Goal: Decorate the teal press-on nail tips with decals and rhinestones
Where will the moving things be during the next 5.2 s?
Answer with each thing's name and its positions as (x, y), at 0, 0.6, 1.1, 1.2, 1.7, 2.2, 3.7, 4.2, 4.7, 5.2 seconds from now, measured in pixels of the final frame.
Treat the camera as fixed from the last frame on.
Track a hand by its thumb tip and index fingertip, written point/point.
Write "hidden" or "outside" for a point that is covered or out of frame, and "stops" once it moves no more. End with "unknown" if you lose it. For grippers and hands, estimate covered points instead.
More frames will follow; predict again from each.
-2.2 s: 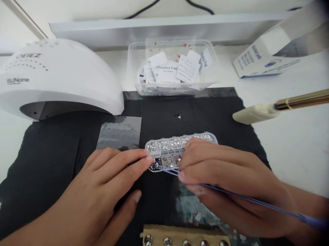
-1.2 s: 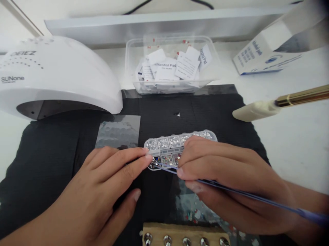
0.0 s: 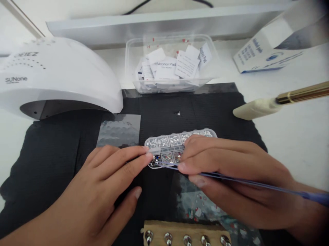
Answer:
left hand: (134, 179)/(154, 158) (132, 183)/(141, 172) (98, 222)/(107, 234) outside outside outside outside outside outside outside

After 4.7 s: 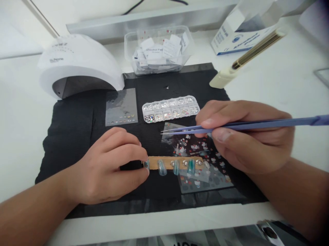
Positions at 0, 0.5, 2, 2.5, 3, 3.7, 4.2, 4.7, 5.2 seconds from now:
purple tweezers: (247, 126) (250, 125) hidden (254, 68) (211, 93) (211, 87) (215, 90) (213, 97) (211, 104)
clear rhinestone compartment box: (171, 109) (171, 109) (171, 109) (180, 99) (169, 104) (168, 104) (168, 108) stops
left hand: (143, 165)/(145, 173) (142, 165)/(144, 172) (125, 135)/(130, 125) (146, 121)/(150, 116) (144, 120)/(149, 123) (158, 121)/(159, 112) (154, 105)/(155, 109) stops

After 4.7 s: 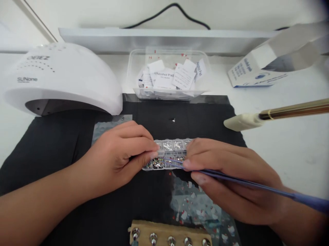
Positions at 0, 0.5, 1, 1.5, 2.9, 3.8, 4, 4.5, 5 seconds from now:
purple tweezers: (247, 183) (241, 189) (240, 190) (248, 196) (281, 201) hidden hidden hidden hidden
wooden stand with teal nail tips: (171, 235) (171, 235) (171, 235) (171, 235) (171, 235) (171, 235) (172, 238) (169, 227) (168, 225)
right hand: (195, 174)/(182, 174) (197, 178)/(186, 182) (194, 175)/(183, 178) (195, 177)/(185, 180) (220, 189)/(214, 197) unknown

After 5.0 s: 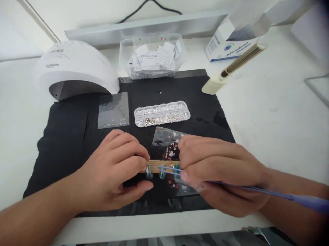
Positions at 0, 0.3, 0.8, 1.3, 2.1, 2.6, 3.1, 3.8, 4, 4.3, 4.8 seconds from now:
purple tweezers: (244, 187) (242, 187) (243, 187) (243, 187) (250, 191) (272, 197) (261, 192) (264, 192) (269, 181) (294, 145) (295, 141)
left hand: (148, 178)/(144, 172) (148, 177)/(144, 172) (148, 179)/(144, 171) (149, 176)/(147, 169) (153, 181)/(153, 170) (160, 178)/(159, 175) (161, 177)/(163, 172) (161, 176)/(164, 169) (161, 176)/(163, 170) (161, 176)/(165, 170) (161, 181)/(161, 168)
right hand: (193, 176)/(186, 188) (193, 177)/(185, 186) (191, 174)/(184, 185) (191, 174)/(184, 184) (211, 185)/(209, 194) (216, 178)/(212, 195) (212, 179)/(209, 192) (211, 175)/(210, 191) (223, 175)/(220, 191) (261, 152)/(262, 151) (238, 148)/(242, 143)

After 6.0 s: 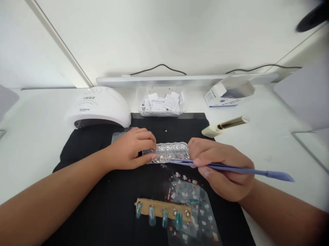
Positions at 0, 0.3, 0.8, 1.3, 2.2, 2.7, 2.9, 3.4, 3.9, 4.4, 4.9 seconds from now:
purple tweezers: (227, 169) (210, 174) (197, 166) (196, 170) (190, 174) (192, 177) (190, 176) (186, 170) (189, 173) (192, 166) (193, 171)
right hand: (198, 171)/(194, 168) (186, 171)/(178, 174) (181, 167)/(172, 165) (182, 168)/(175, 168) (178, 163)/(175, 177) (182, 167)/(176, 176) (180, 166)/(173, 176) (179, 156)/(177, 177) (177, 160)/(175, 179) (181, 166)/(180, 167) (180, 169)/(178, 170)

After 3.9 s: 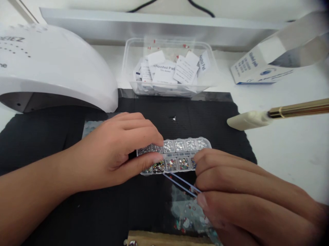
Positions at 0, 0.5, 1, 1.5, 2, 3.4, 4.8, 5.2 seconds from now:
purple tweezers: (242, 219) (251, 204) (256, 218) hidden hidden hidden hidden hidden
clear rhinestone compartment box: (174, 156) (173, 156) (173, 156) (176, 157) (180, 161) stops
left hand: (162, 156)/(161, 152) (163, 156)/(160, 152) (163, 156)/(160, 152) (162, 172)/(160, 153) unknown
right hand: (213, 186)/(197, 211) (215, 194)/(218, 202) (212, 199)/(211, 206) unknown

